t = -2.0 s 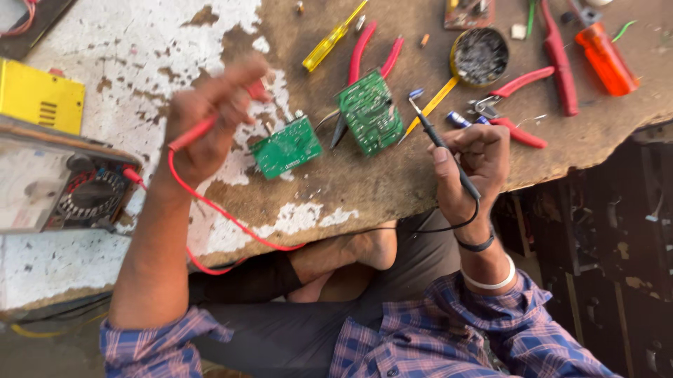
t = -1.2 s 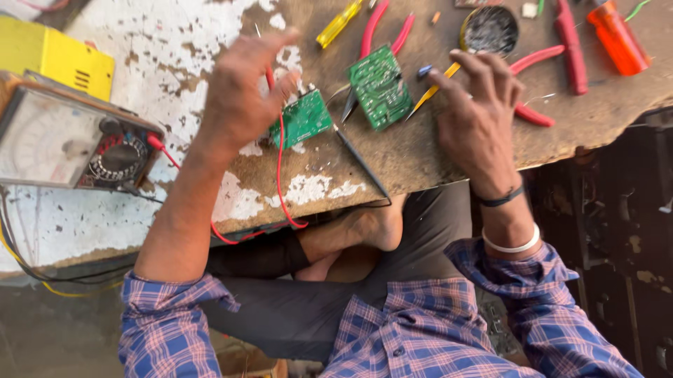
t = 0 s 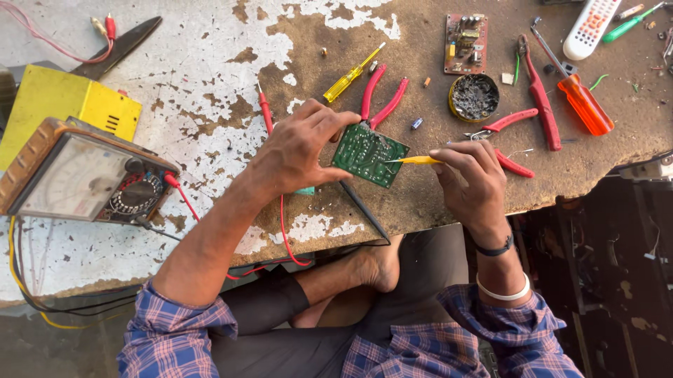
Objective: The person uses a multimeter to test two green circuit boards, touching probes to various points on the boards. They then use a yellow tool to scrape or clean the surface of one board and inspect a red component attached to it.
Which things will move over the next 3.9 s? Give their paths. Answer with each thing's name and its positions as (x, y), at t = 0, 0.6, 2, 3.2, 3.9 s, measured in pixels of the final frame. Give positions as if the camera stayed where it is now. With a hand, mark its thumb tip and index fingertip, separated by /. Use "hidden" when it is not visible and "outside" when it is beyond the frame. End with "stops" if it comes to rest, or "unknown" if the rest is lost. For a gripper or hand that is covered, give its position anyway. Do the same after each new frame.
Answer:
green circuit board with wide traces: (370, 155) (389, 160) (391, 165) (379, 164) (368, 174)
yellow tweezers: (419, 161) (486, 145) (415, 177) (412, 157) (399, 171)
left hand: (350, 181)/(358, 117) (376, 190)/(378, 128) (385, 205)/(384, 129) (371, 197)/(372, 138) (367, 203)/(377, 141)
right hand: (435, 163)/(437, 151) (482, 147)/(491, 139) (410, 191)/(402, 161) (419, 160)/(417, 157) (411, 169)/(406, 168)

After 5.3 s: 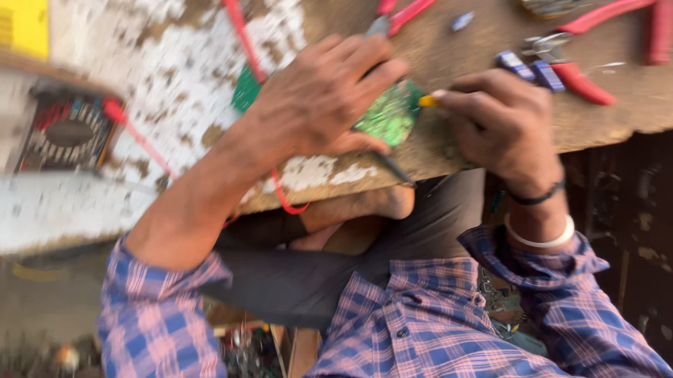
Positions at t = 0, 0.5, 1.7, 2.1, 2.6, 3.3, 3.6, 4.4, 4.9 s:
green circuit board with wide traces: (387, 113) (398, 112) (402, 95) (402, 95) (402, 95) (402, 95) (402, 95) (402, 95) (406, 100)
yellow tweezers: (428, 101) (465, 135) (469, 120) (469, 125) (452, 128) (472, 145) (472, 146) (468, 111) (446, 130)
left hand: (382, 157)/(396, 66) (390, 157)/(432, 68) outside outside (486, 353)/(503, 322) (495, 316)/(504, 297) (511, 306)/(524, 285) (400, 154)/(383, 48) (391, 141)/(384, 71)
right hand: (446, 104)/(439, 97) (437, 153)/(455, 94) (441, 119)/(456, 88) (442, 119)/(456, 92) (432, 130)/(444, 106) (451, 146)/(457, 121) (445, 144)/(453, 120) (448, 119)/(446, 83) (444, 135)/(446, 114)

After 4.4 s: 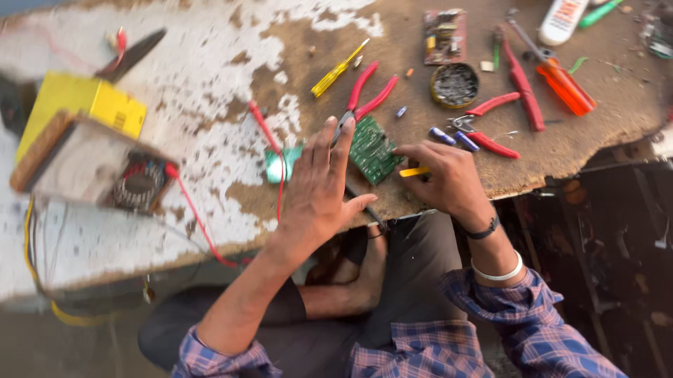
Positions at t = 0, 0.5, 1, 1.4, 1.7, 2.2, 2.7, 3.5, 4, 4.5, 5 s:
green circuit board with wide traces: (372, 150) (371, 165) (360, 169) (362, 171) (362, 170) (362, 171) (360, 178) (382, 183) (357, 171) stops
yellow tweezers: (414, 171) (402, 186) (391, 192) (382, 203) (383, 203) (383, 205) (390, 202) (430, 202) (415, 172) (445, 175) (419, 188)
left hand: (369, 201)/(344, 128) (364, 195)/(348, 143) (355, 197)/(338, 150) (373, 216)/(344, 144) (370, 207)/(335, 139) (368, 204)/(335, 140) (358, 192)/(343, 149) (378, 203)/(349, 137) (370, 196)/(343, 147) (374, 201)/(341, 153) (375, 200)/(340, 152)
right hand: (403, 178)/(395, 153) (402, 190)/(399, 174) (393, 193)/(392, 177) (386, 205)/(384, 188) (386, 206)/(382, 188) (386, 208)/(382, 189) (386, 212)/(385, 183) (407, 194)/(399, 175) (400, 166)/(396, 158) (431, 171)/(429, 165) (405, 183)/(411, 167)

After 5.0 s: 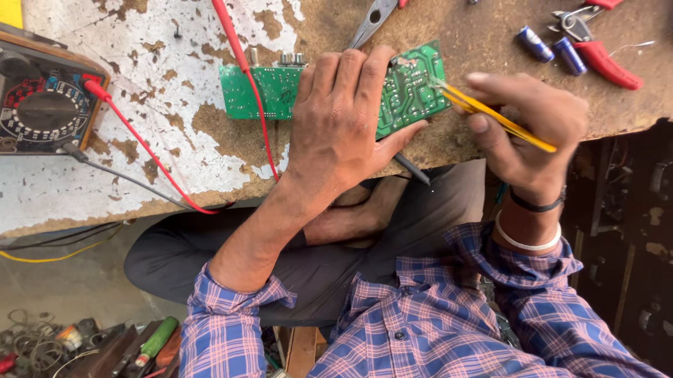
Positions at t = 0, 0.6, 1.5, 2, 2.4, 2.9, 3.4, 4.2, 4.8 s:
yellow tweezers: (496, 118) (463, 122) (417, 107) (414, 106) (414, 89) (427, 96) (434, 105) (432, 102) (431, 95)
left hand: (424, 127)/(387, 46) (425, 128)/(390, 45) (417, 125)/(386, 43) (417, 124)/(386, 42) (420, 120)/(387, 38) (423, 122)/(405, 36) stops
right hand: (476, 108)/(491, 80) (459, 135)/(471, 86) (440, 141)/(420, 102) (438, 137)/(419, 102) (443, 129)/(425, 95) (453, 139)/(436, 98) (451, 145)/(439, 99) (449, 154)/(439, 95) (450, 144)/(436, 96)

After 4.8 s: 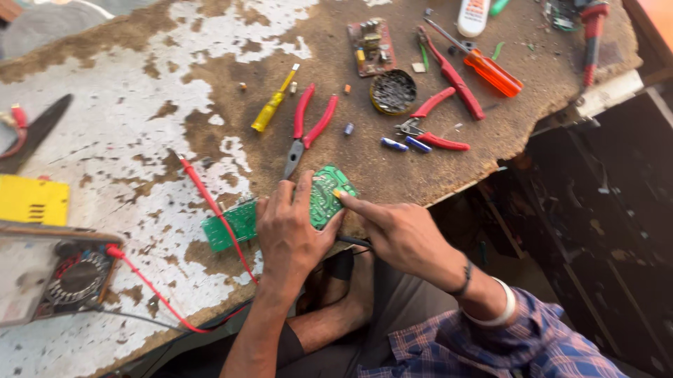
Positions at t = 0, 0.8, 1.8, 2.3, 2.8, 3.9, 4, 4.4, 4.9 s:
green circuit board with wide traces: (327, 195) (326, 188) (316, 186) (313, 188) (315, 186) (319, 188) stops
yellow tweezers: (338, 194) (337, 186) (343, 200) (339, 203) (338, 202) (418, 175) (419, 176) (374, 211) (368, 215)
left hand: (343, 212)/(309, 170) (343, 209)/(308, 164) (339, 209)/(300, 166) (336, 208)/(292, 168) stops
right hand: (364, 220)/(341, 194) (363, 213)/(342, 185) (354, 214)/(333, 185) (348, 213)/(326, 189) (348, 211)/(325, 190) (413, 176)/(416, 183) (409, 176)/(417, 178) (346, 209)/(346, 197) (342, 218)/(342, 208)

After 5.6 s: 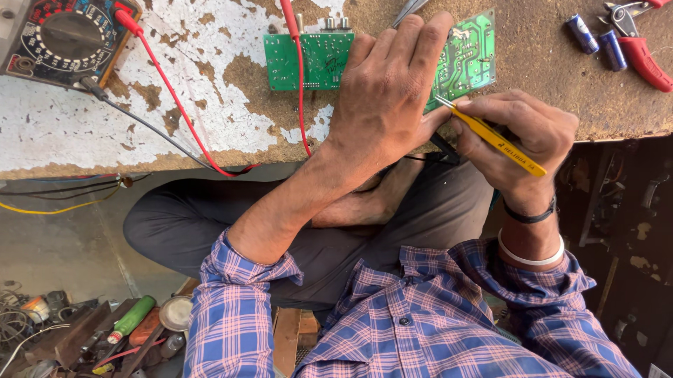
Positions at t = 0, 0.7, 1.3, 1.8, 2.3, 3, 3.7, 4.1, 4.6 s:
yellow tweezers: (494, 139) (511, 130) (521, 113) (528, 112) (570, 111) (537, 103) (532, 105) stops
left hand: (457, 108)/(446, 14) (464, 110)/(450, 12) (463, 109)/(441, 11) (462, 111)/(443, 27) (469, 110)/(444, 34) (467, 109)/(441, 33) (468, 108)/(445, 11) stops
right hand: (452, 117)/(466, 105) (466, 107)/(477, 105) (464, 105)/(474, 96) (464, 97)/(476, 88) (514, 98)/(515, 89) (465, 98)/(477, 92) stops

